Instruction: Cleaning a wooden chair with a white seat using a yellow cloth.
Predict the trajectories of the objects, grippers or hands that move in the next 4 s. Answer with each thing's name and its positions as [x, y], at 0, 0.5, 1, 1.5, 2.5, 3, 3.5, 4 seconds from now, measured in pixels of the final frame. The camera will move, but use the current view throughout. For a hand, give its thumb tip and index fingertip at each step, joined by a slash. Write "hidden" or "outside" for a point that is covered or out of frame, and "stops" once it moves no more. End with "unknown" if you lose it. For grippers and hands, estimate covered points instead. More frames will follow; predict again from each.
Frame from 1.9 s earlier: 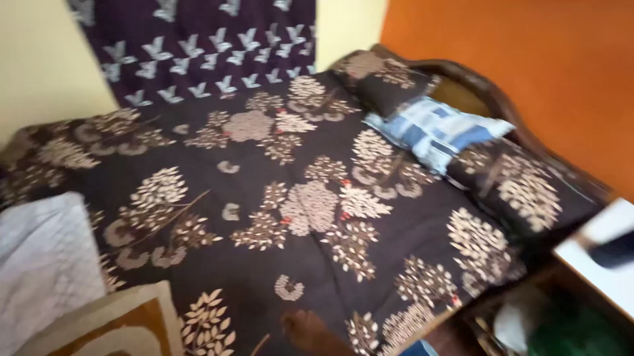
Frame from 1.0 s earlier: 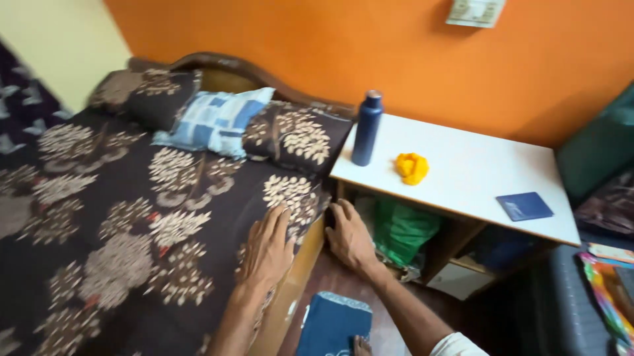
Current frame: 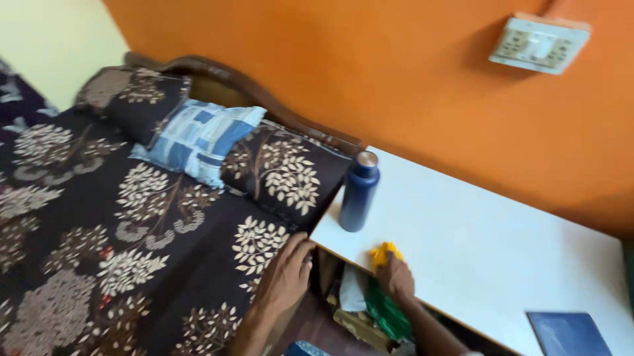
yellow cloth: [384, 256] [171, 346] outside hidden outside outside outside outside
left hand: [309, 266]/[310, 246] [173, 331]/[169, 321] outside unknown
right hand: [381, 269]/[387, 254] [205, 307]/[196, 313] outside unknown

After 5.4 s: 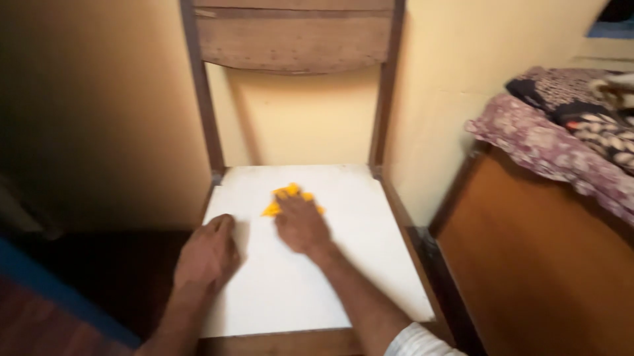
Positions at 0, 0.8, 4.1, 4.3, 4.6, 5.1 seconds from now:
yellow cloth: [289, 199] [323, 212] [190, 121] [196, 122] [195, 92] [219, 177]
left hand: [228, 242]/[230, 229] [243, 232]/[238, 229] unknown
right hand: [279, 217]/[277, 197] [323, 225]/[316, 204] [202, 132]/[178, 126] [218, 133]/[199, 120] [199, 99]/[209, 81] [239, 187]/[220, 173]

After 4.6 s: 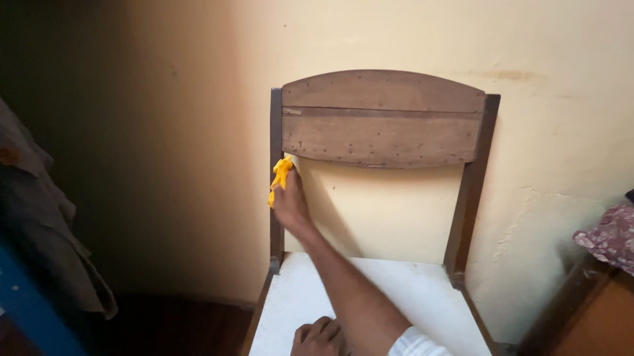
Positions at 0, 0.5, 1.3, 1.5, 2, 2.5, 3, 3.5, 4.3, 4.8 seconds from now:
yellow cloth: [280, 178] [290, 262] [363, 268] [404, 260] [423, 267] [422, 257] [421, 266] [420, 255] [355, 277] [432, 283]
left hand: [341, 345]/[343, 331] [347, 355]/[348, 337] [330, 342]/[324, 312] [330, 341]/[325, 314] [329, 341]/[320, 310] [328, 338]/[320, 306] [328, 339]/[318, 311] [329, 338]/[321, 306] stops
right hand: [284, 186]/[294, 169] [309, 274]/[291, 257] [383, 286]/[370, 265] [411, 279]/[405, 259] [418, 284]/[426, 267] [417, 275]/[425, 257] [418, 285]/[424, 265] [419, 275]/[422, 255] [357, 298]/[359, 280] [436, 303]/[432, 280]

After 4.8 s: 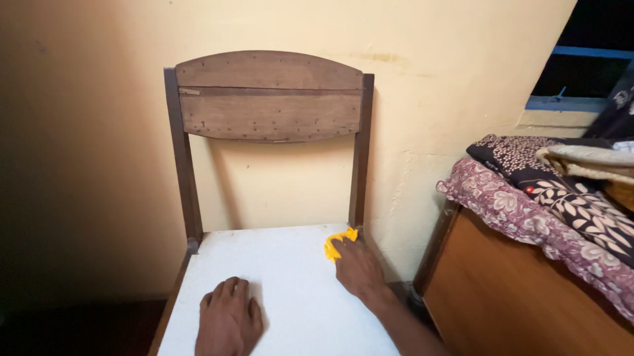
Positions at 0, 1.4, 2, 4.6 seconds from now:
yellow cloth: [338, 243] [355, 238] [361, 187] [172, 132]
left hand: [252, 302]/[243, 280] [252, 305]/[244, 284] [253, 308]/[247, 284] [254, 301]/[247, 299]
right hand: [341, 259]/[338, 241] [356, 259]/[357, 231] [367, 200]/[379, 173] [169, 159]/[148, 146]

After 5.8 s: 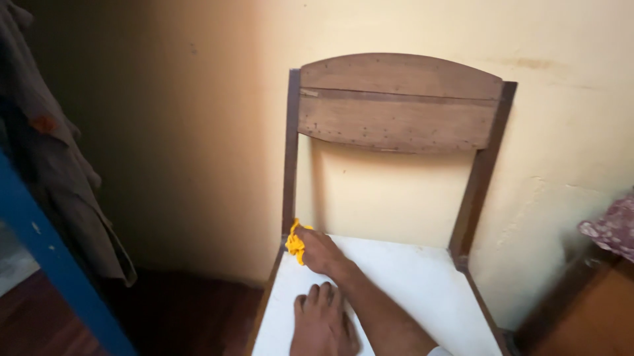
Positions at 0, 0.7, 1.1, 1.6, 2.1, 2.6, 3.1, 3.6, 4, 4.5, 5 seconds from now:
yellow cloth: [296, 241] [288, 276] [273, 336] outside [440, 296] [444, 295] [454, 293] [446, 296] [449, 292] [444, 297] [442, 295]
left hand: [345, 321]/[339, 290] [335, 319]/[332, 319] [251, 289]/[253, 291] [306, 303]/[292, 307] [312, 310]/[305, 316] [315, 320]/[312, 315] [304, 324]/[300, 308] [317, 329]/[313, 313] [329, 330]/[323, 319] [320, 336]/[313, 331] [311, 334]/[304, 327]
right hand: [303, 245]/[297, 230] [290, 277]/[287, 273] [312, 354]/[278, 350] outside [466, 325]/[436, 287] [468, 323]/[443, 291] [477, 326]/[450, 291] [470, 321]/[444, 288] [466, 317]/[443, 289] [461, 317]/[444, 289] [460, 320]/[441, 290]

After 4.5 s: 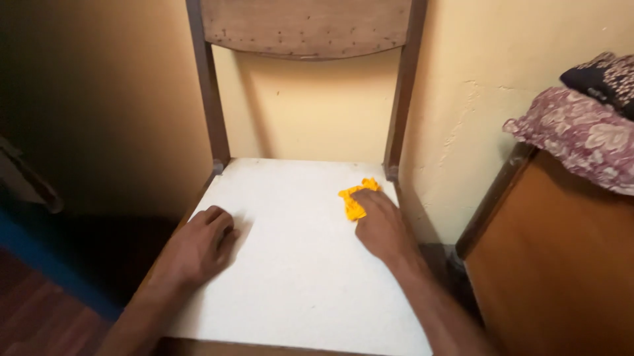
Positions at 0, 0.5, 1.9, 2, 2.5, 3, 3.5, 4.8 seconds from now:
yellow cloth: [358, 198] [354, 195] [294, 291] [284, 273] [371, 217] [379, 179] [375, 174] [185, 214]
left hand: [235, 232]/[230, 230] [224, 229]/[220, 226] [232, 259]/[228, 233] [230, 256]/[226, 231] [230, 258]/[224, 238] [238, 264]/[230, 248] [234, 258]/[227, 241] [188, 247]/[174, 228]
right hand: [371, 213]/[358, 191] [367, 214]/[354, 192] [280, 326]/[291, 286] [274, 306]/[283, 272] [362, 238]/[370, 214] [365, 194]/[376, 179] [361, 190]/[369, 187] [192, 244]/[186, 229]

